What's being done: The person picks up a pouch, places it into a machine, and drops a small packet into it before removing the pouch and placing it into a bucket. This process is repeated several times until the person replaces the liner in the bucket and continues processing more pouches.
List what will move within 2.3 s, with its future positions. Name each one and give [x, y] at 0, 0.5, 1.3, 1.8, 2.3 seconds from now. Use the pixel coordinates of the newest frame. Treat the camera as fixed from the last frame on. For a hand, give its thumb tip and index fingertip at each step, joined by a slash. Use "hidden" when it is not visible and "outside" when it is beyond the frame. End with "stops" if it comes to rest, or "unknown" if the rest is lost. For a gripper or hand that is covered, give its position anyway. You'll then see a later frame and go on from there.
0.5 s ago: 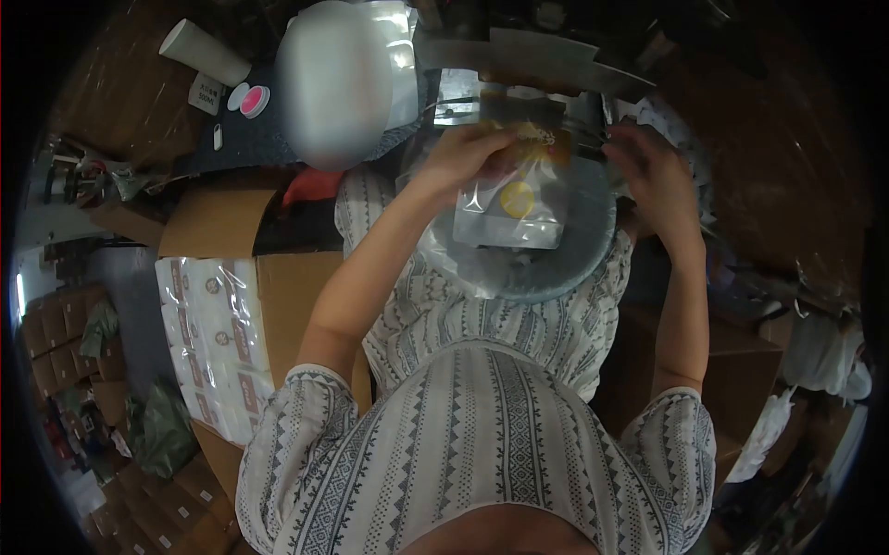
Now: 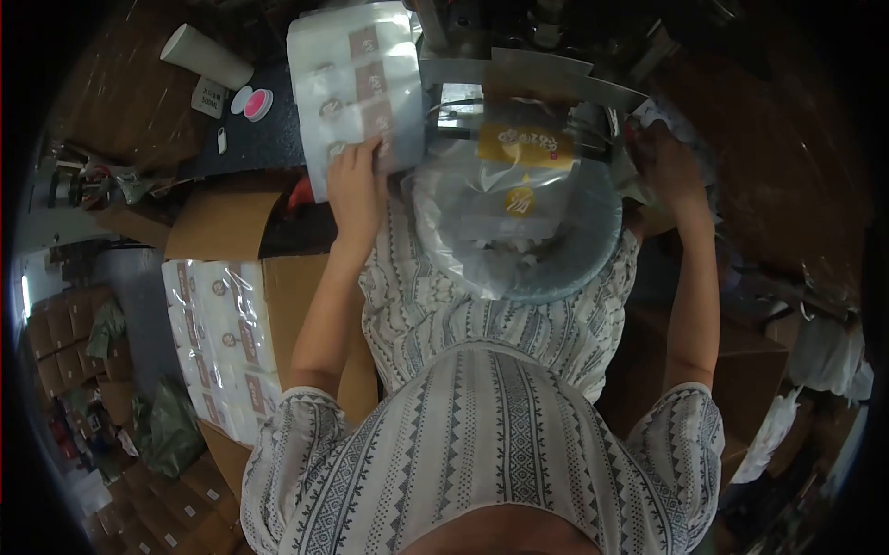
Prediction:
clear printed pouch: [350, 143] [355, 130] [522, 187] stops
clear printed pouch: hidden hidden [349, 133] [351, 139] [478, 159]
small white packet: hidden [575, 141] [535, 142] [535, 142] hidden
left hand: [388, 160]/[374, 145] [381, 160]/[375, 149] [513, 137]/[516, 149] [380, 157]/[370, 145] [423, 183]/[421, 176]
right hand: [642, 152]/[645, 136] [584, 157]/[583, 129] [633, 151]/[635, 126] [658, 158]/[665, 142] [592, 156]/[582, 137]

